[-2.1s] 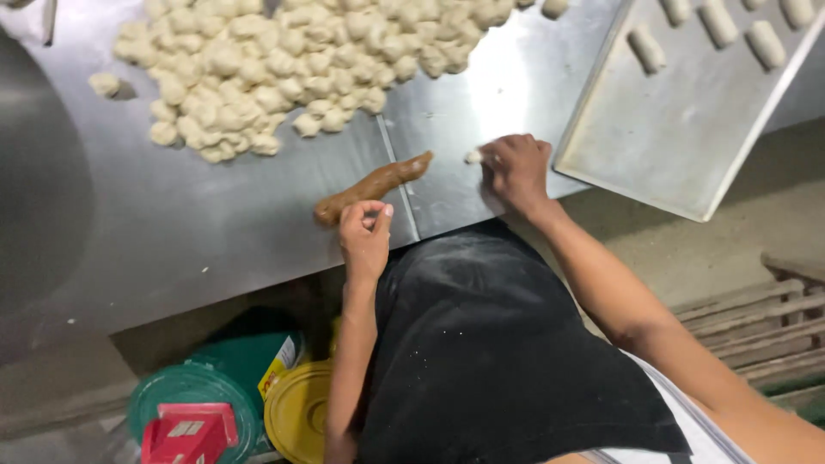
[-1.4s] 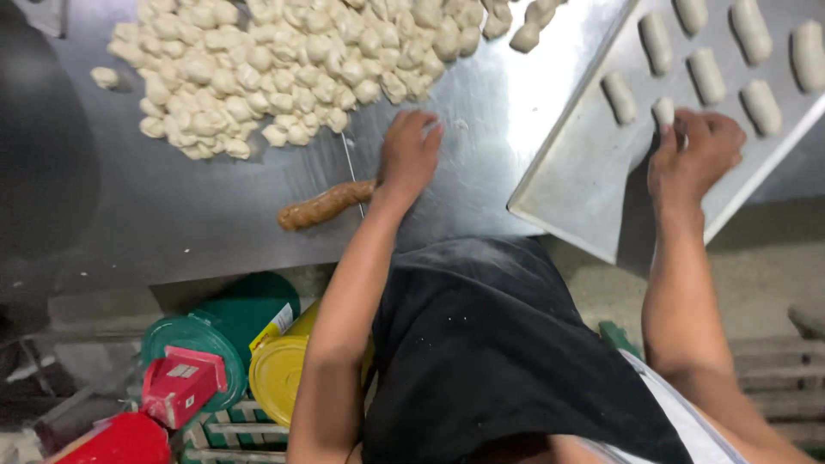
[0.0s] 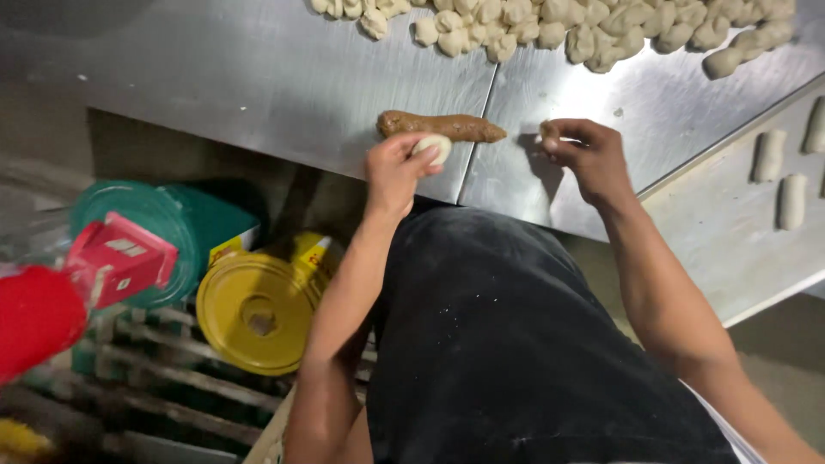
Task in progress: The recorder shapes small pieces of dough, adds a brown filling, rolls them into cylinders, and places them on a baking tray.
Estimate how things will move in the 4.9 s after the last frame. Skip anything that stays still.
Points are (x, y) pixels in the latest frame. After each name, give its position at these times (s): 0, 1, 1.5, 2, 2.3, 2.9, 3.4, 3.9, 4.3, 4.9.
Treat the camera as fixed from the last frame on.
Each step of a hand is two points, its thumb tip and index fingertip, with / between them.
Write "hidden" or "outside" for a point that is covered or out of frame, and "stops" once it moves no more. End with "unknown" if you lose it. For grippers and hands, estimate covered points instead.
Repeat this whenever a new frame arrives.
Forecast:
white dough piece: (432, 150) (572, 148) (583, 145) (577, 147) (574, 148) (575, 148) (572, 151) (568, 165) (564, 175) (796, 250)
left hand: (433, 152)/(430, 135) (582, 144)/(568, 143) (556, 151)/(573, 136) (552, 155)/(552, 146) (577, 129)/(588, 114) (580, 141)/(579, 136) (568, 159)/(577, 138) (446, 181)/(435, 173) (452, 161)/(445, 161) (609, 168)/(605, 160)
right hand: (548, 144)/(548, 131) (602, 153)/(601, 147) (619, 95)/(639, 81) (576, 128)/(598, 87) (603, 135)/(604, 116) (603, 147)/(599, 131) (586, 171)/(587, 143) (629, 71)/(729, 56) (577, 190)/(592, 172) (821, 263)/outside

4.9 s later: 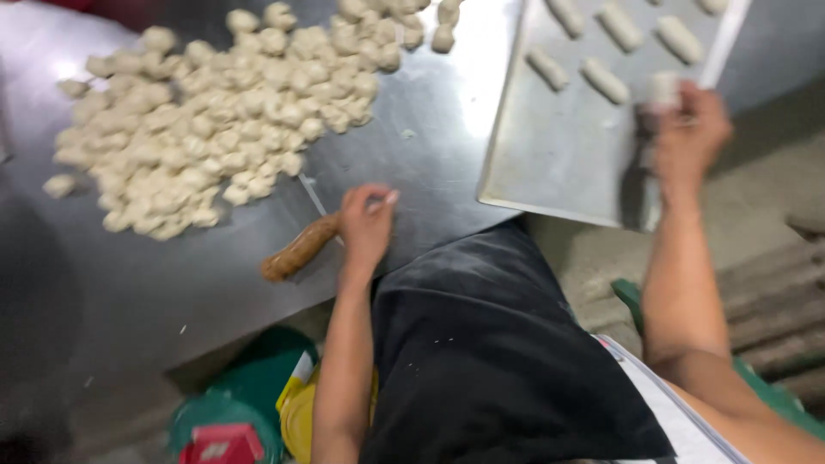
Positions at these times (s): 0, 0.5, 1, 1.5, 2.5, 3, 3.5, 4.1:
white dough piece: (665, 93) (681, 85) stops
white dough piece: hidden hidden (349, 245) (290, 315) (402, 203) (413, 176) (402, 187) (389, 201)
left hand: (393, 195)/(384, 193) (478, 18)/outside (360, 251)/(353, 234) (284, 321)/(280, 306) (401, 204)/(406, 189) (411, 177)/(405, 179) (383, 215)/(377, 200) (378, 212)/(379, 203)
right hand: (660, 110)/(675, 91) (678, 115)/(688, 93) (398, 161)/(390, 153) (306, 243)/(291, 236) (409, 199)/(411, 189) (422, 174)/(421, 166) (378, 156)/(384, 102) (374, 181)/(365, 143)

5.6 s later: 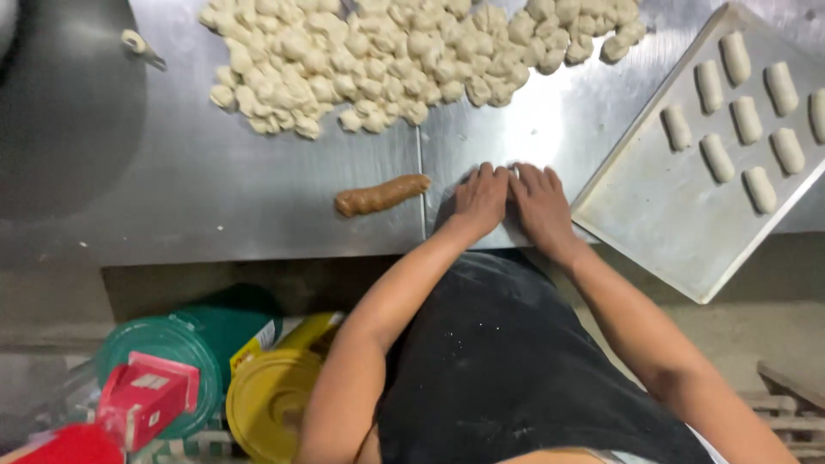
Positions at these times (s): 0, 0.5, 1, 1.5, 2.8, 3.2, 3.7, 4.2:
brown filling log: (382, 196) (382, 196) (382, 196) (382, 196) (479, 208) (487, 130) (488, 170) (470, 203)
white dough piece: (511, 175) (523, 170) (535, 164) (689, 154) (646, 174) stops
left hand: (502, 190)/(502, 176) (401, 239)/(390, 234) (427, 210)/(420, 206) (452, 216)/(443, 213) (481, 232)/(480, 199) (492, 127)/(484, 85) (471, 189)/(465, 147) (423, 211)/(426, 198)
right hand: (520, 204)/(512, 176) (502, 141)/(565, 94) (537, 175)/(539, 164) (670, 169)/(677, 160) (478, 231)/(491, 197) (497, 107)/(518, 62) (506, 170)/(530, 136) (529, 201)/(517, 179)

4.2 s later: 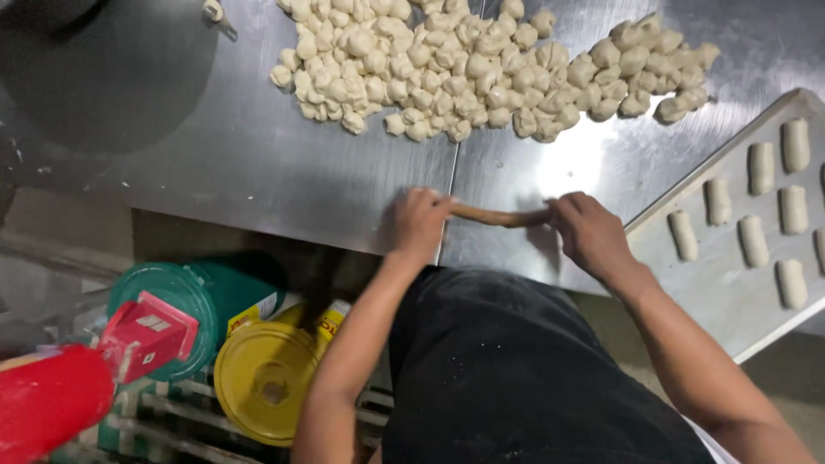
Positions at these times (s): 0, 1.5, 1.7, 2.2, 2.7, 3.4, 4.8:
brown filling log: (496, 217) (466, 160) stops
white dough piece: hidden (416, 192) (473, 175) (568, 209) (563, 202) (575, 211) (539, 238)
left hand: (449, 216)/(455, 203) (416, 195)/(412, 179) (467, 175)/(469, 168) (568, 208)/(572, 201) (566, 208)/(580, 194) (545, 211)/(554, 204) (513, 236)/(508, 218)
right hand: (556, 227)/(549, 204) (568, 177)/(572, 169) (555, 202)/(555, 181) (576, 206)/(581, 200) (584, 205)/(586, 199) (576, 179)/(598, 152) (531, 260)/(546, 233)

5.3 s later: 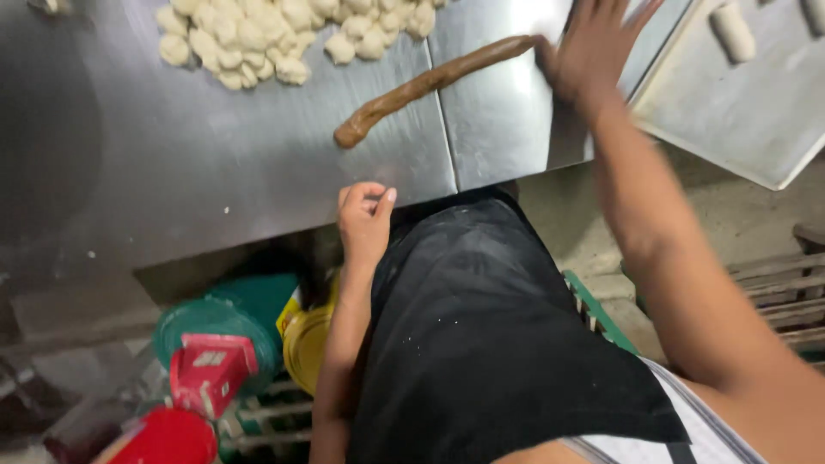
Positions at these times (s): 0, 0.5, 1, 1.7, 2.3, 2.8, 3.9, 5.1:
white dough piece: (583, 109) (641, 88) (688, 62) (680, 83) stops
white dough piece: hidden hidden hidden outside (402, 157) (385, 128) (575, 61) (547, 81)
left hand: (392, 194)/(381, 191) (447, 124)/(434, 121) (579, 11)/(569, 7) outside (398, 164)/(383, 149) (400, 115)/(399, 110) (543, 73)/(534, 70) (529, 76)/(534, 53)
right hand: (541, 35)/outside (678, 70)/(657, 65) (718, 66)/(730, 51) outside (514, 41)/(518, 38) (498, 61)/(496, 38) (581, 74)/(580, 65) (558, 38)/(562, 3)

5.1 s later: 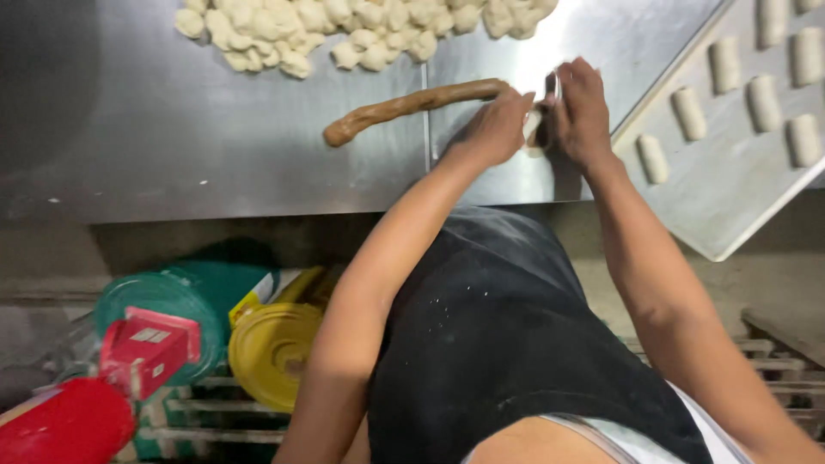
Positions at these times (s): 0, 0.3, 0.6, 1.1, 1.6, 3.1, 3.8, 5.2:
white dough piece: (534, 126) (547, 123) (545, 129) (539, 128) (527, 155) (728, 177) (761, 158) (761, 158)
white dough piece: hidden hidden hidden hidden hidden (398, 97) (360, 224) (583, 152)
left hand: (524, 119)/(532, 99) (543, 116)/(541, 106) (540, 127)/(539, 111) (527, 131)/(533, 112) (499, 153)/(496, 133) (394, 103)/(391, 83) (362, 232)/(348, 214) (592, 152)/(590, 140)
right hand: (553, 91)/(562, 61) (543, 120)/(557, 108) (543, 132)/(554, 114) (545, 136)/(545, 116) (520, 185)/(532, 151) (739, 179)/(733, 164) (493, 124)/(493, 99) (597, 157)/(602, 136)

